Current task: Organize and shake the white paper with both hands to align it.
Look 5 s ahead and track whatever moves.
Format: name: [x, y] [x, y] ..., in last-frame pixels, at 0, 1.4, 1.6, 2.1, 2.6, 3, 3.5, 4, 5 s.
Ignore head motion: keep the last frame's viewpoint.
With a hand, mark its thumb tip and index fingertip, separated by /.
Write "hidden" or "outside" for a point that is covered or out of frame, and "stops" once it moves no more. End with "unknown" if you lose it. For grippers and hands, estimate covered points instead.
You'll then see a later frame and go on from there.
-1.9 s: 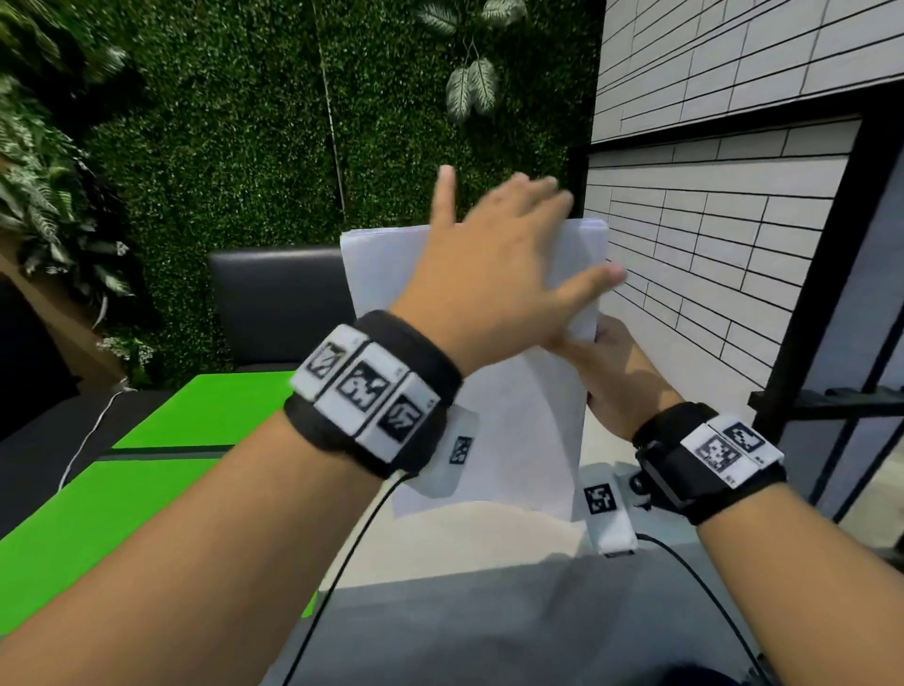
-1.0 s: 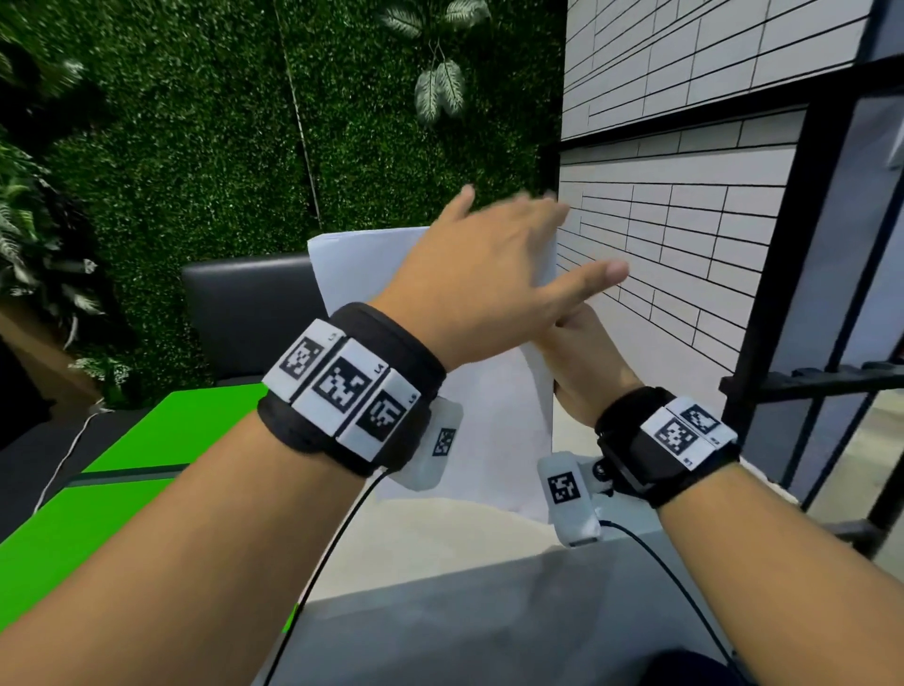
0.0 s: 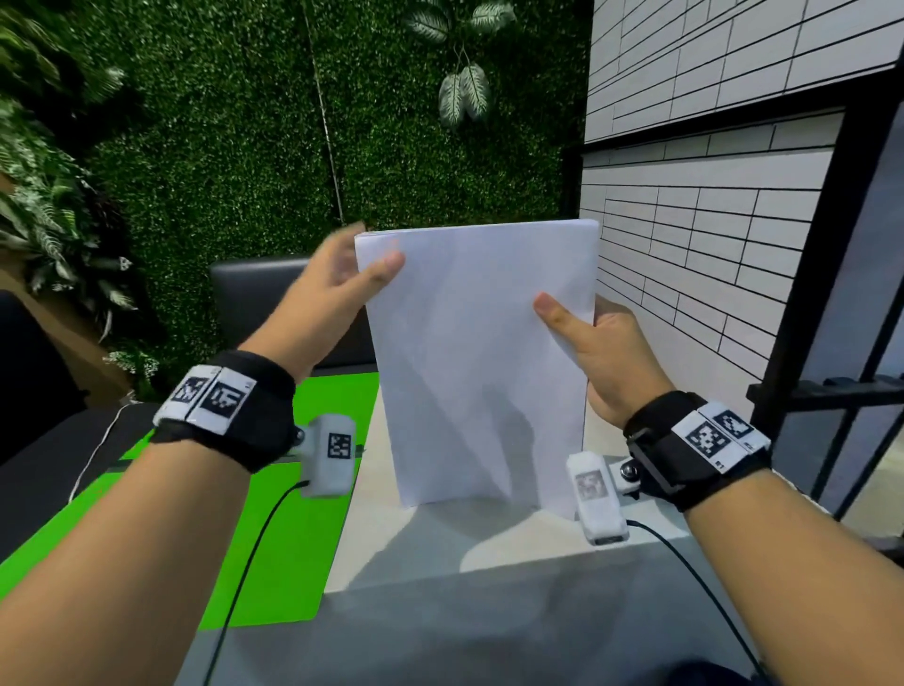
stack of white paper: [483, 368] [478, 371] [479, 353] [475, 365] [470, 353] [470, 370] [465, 355] [430, 373] [463, 398]
left hand: [401, 249]/[386, 235] [412, 363]/[415, 340] [413, 345]/[418, 319] [423, 349]/[415, 319] [429, 342]/[429, 320] [439, 379]/[439, 355] [419, 388]/[417, 360] [382, 396]/[387, 361] [344, 441]/[346, 399]
right hand: [540, 299]/[535, 291] [522, 362]/[522, 350] [519, 373]/[523, 362] [508, 372]/[510, 358] [511, 348]/[512, 336] [504, 387]/[507, 385] [506, 388]/[504, 385] [529, 418]/[506, 401] [568, 384]/[556, 372]

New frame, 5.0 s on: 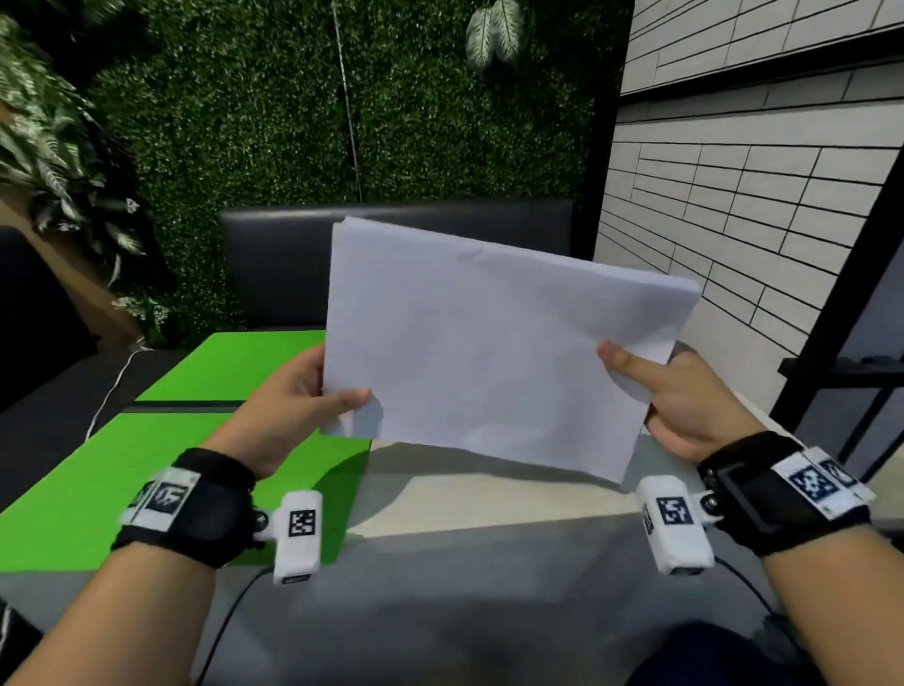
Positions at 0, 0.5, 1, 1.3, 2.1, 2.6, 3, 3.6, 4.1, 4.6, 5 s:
stack of white paper: [494, 354] [492, 349] [488, 366] [492, 376] [538, 304] [500, 293] [494, 311] [501, 319] [498, 324] [491, 322] [490, 319]
left hand: [368, 392]/[370, 349] [392, 345]/[379, 308] [395, 351]/[397, 328] [400, 374]/[403, 353] [396, 362]/[415, 356] [428, 302]/[425, 280] [433, 329]/[420, 304] [439, 342]/[435, 318] [456, 287]/[459, 277] [445, 289]/[449, 267] [445, 290]/[445, 268]
right hand: [609, 345]/[594, 332] [576, 353]/[581, 349] [573, 388]/[591, 407] [571, 406]/[573, 394] [575, 337]/[573, 314] [543, 323]/[549, 304] [532, 344]/[535, 342] [537, 361]/[536, 363] [601, 170]/[611, 168] [585, 279]/[584, 245] [591, 312]/[581, 283]

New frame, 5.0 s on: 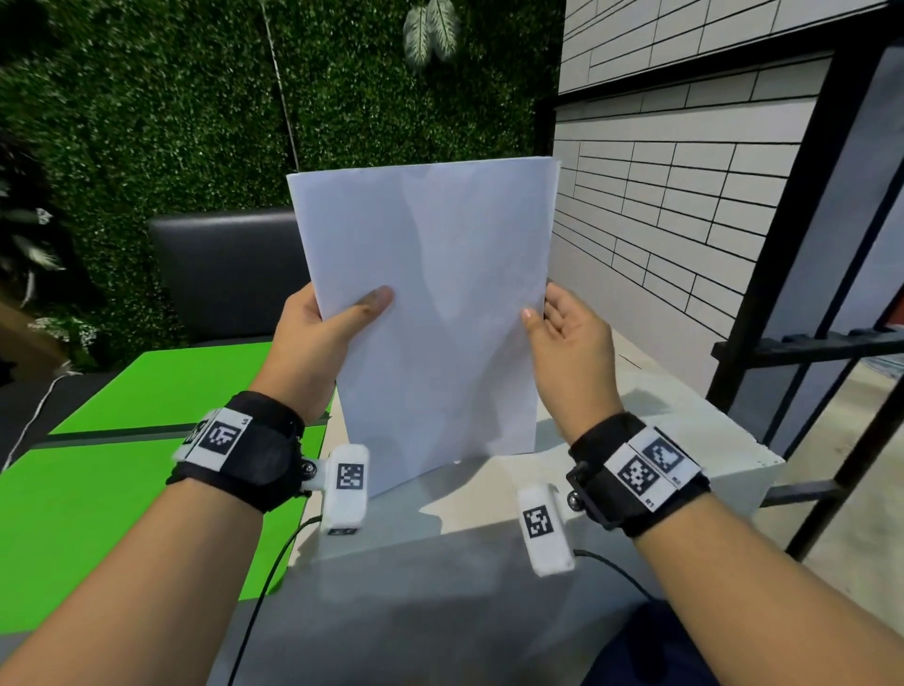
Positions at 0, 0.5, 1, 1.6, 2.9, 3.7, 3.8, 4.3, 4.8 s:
stack of white paper: [431, 322] [431, 323] [434, 327] [414, 331] [426, 325] [429, 325] [432, 323] [437, 327] [442, 323]
left hand: [382, 296]/[381, 273] [384, 299]/[382, 279] [389, 311]/[385, 296] [387, 315]/[389, 300] [388, 319]/[385, 301] [394, 309]/[387, 289] [393, 308]/[386, 289] [389, 308]/[385, 288] [402, 348]/[399, 323]
right hand: [531, 311]/[519, 282] [502, 424]/[503, 416] [433, 181]/[491, 174] [260, 213]/[329, 207] [326, 207]/[329, 149] [370, 211]/[394, 192] [400, 205]/[409, 176] [521, 214]/[528, 205] [481, 364]/[480, 355]

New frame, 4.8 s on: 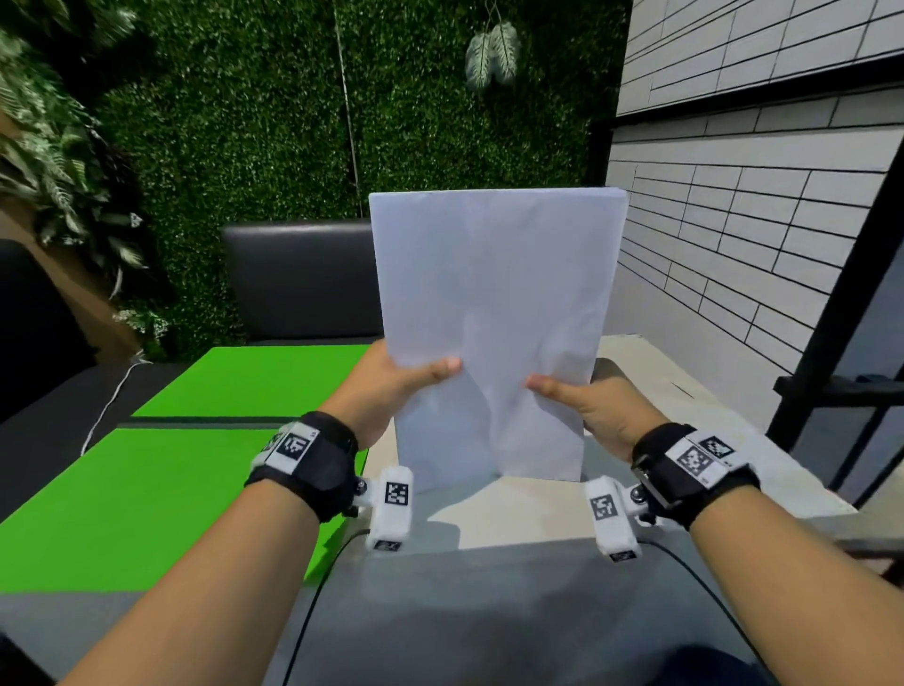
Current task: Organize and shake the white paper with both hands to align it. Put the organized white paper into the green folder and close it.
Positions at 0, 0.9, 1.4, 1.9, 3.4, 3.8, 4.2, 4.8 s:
stack of white paper: [494, 339] [487, 344] [467, 373] [500, 375] [557, 409] [551, 411] [501, 427] [443, 427]
green folder: [240, 427] [240, 427] [240, 427] [243, 430] [370, 454] [308, 483] [347, 465] [352, 454]
left hand: [454, 361]/[452, 337] [405, 407]/[407, 392] [390, 423]/[385, 417] [363, 473]/[339, 462] [177, 574]/[184, 595] [54, 531]/[56, 507] [209, 497]/[215, 499] [228, 478]/[213, 500]
right hand: [531, 382]/[530, 373] [521, 387]/[513, 381] [515, 439]/[497, 420] [539, 449]/[526, 428] [594, 474]/[578, 453] [588, 477]/[570, 454] [544, 487]/[526, 468] [483, 467]/[470, 459]

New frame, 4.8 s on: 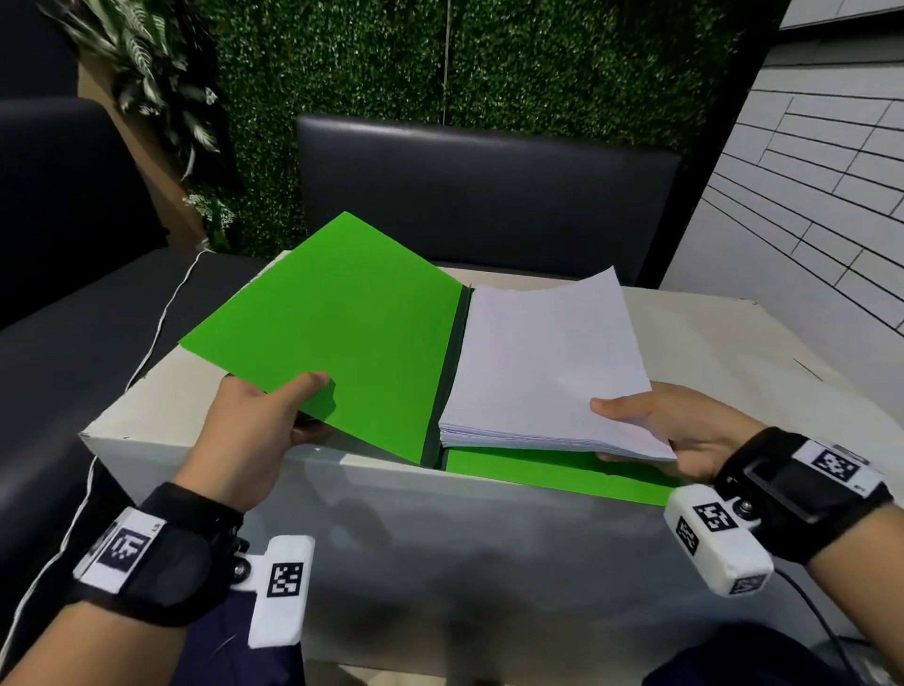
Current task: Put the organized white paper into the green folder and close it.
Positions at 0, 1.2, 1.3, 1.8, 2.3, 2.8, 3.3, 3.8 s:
green folder: [445, 371] [445, 371] [446, 370] [450, 368] [455, 366] [485, 331] [541, 342] [547, 372]
left hand: [327, 371]/[310, 390] [329, 374]/[325, 399] [329, 373]/[326, 395] [350, 366]/[341, 364] [434, 375]/[414, 306] [456, 426]/[472, 347] [475, 445]/[495, 383] [518, 470]/[500, 419]
right hand: [591, 410]/[572, 399] [582, 400]/[587, 386] [587, 396]/[604, 390] [598, 445]/[623, 378] unknown

